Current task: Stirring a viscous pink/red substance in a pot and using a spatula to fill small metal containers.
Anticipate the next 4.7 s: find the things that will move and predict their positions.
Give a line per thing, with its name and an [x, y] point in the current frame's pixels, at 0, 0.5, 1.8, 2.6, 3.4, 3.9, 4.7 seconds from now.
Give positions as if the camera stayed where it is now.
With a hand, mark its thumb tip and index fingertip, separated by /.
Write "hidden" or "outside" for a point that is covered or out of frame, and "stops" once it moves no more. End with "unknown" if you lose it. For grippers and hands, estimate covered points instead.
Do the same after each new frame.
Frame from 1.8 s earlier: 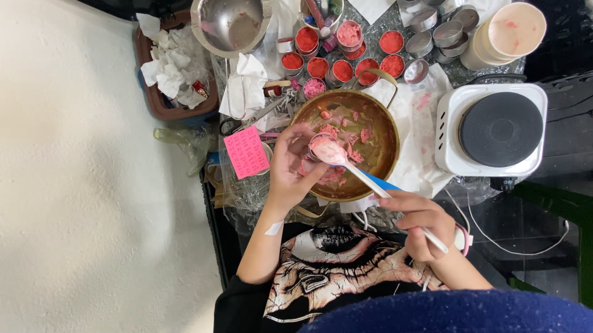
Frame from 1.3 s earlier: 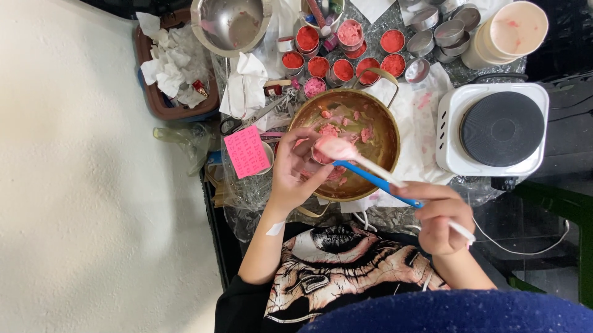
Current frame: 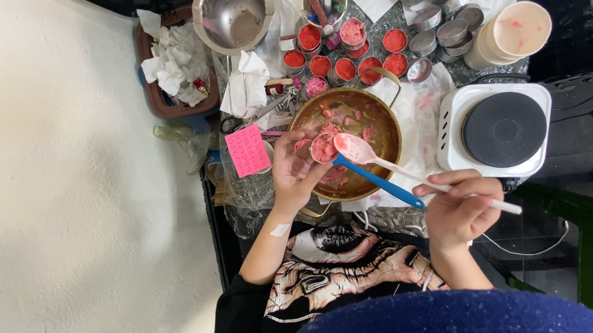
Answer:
white long-handled plastic spoon: [417, 178] [394, 191] [419, 171] [422, 190] [395, 165] [397, 160] [419, 149]
small round metal tin: [323, 149] [324, 148] [325, 154] [323, 148] [312, 74] [319, 65] [318, 66]
small round metal tin: [423, 43] [423, 43] [423, 43] [423, 43] [423, 43] [423, 43] [438, 36]
left hand: [329, 166]/[304, 135] [328, 166]/[301, 137] [322, 170]/[307, 136] [326, 164]/[303, 136] [316, 89]/[305, 45] [333, 73]/[329, 33] [437, 50]/[431, 14]
right hand: [490, 203]/[458, 190] [450, 225]/[422, 207] [482, 206]/[458, 192] [497, 225]/[469, 212] [419, 175]/[407, 176] [416, 170]/[407, 172] [438, 160]/[430, 151]

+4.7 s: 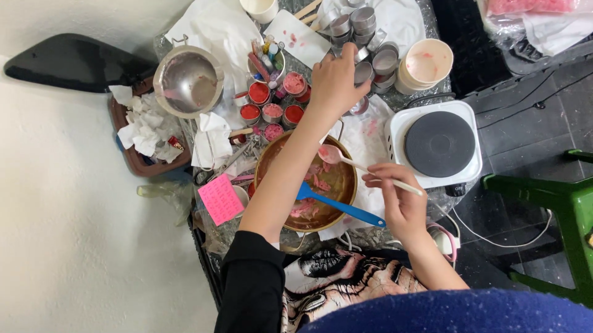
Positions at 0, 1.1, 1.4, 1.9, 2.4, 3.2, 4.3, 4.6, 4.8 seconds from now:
white long-handled plastic spoon: [369, 171] [350, 165] stops
blue silicone spatula: [338, 205] [366, 201] [361, 198] [366, 197] [347, 183] [322, 183] [351, 208] [359, 213] [375, 200]
small round metal tin: [362, 72] [244, 201] [248, 165] [244, 171] [239, 178] [233, 182] [284, 173] [280, 175] [270, 175]
small round metal tin: hidden [266, 176] [273, 144] [338, 80] stops
left hand: [367, 82]/[353, 55] [259, 202]/[238, 186] [266, 168]/[253, 149] [328, 87]/[313, 80] [255, 176]/[237, 161] [247, 184]/[230, 166] [297, 184]/[265, 163] [290, 185]/[267, 162] [273, 187]/[261, 162]
right hand: [385, 179]/[377, 172] [392, 199]/[391, 189] [385, 196]/[386, 187] [385, 197]/[387, 189] [366, 183]/[370, 176] [348, 180]/[348, 178] [379, 226]/[383, 220] [396, 229]/[398, 223] [416, 220]/[421, 212]

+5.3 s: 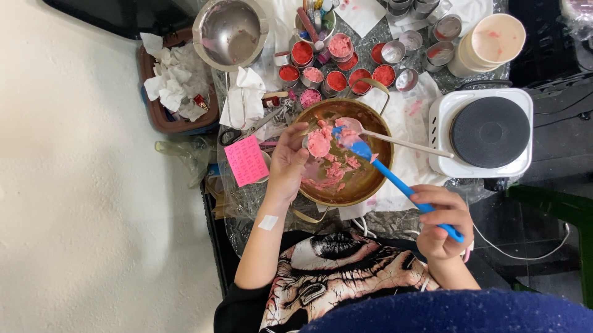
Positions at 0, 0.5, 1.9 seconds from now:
white long-handled plastic spoon: [394, 141] [394, 141] [415, 172]
blue silicone spatula: [397, 181] [406, 181] [372, 182]
small round metal tin: [316, 143] [321, 155] [324, 156]
left hand: [306, 151]/[307, 125] [320, 167]/[306, 135] [324, 173]/[314, 146]
right hand: [439, 233]/[426, 214] [461, 225]/[442, 212] [446, 173]/[436, 168]

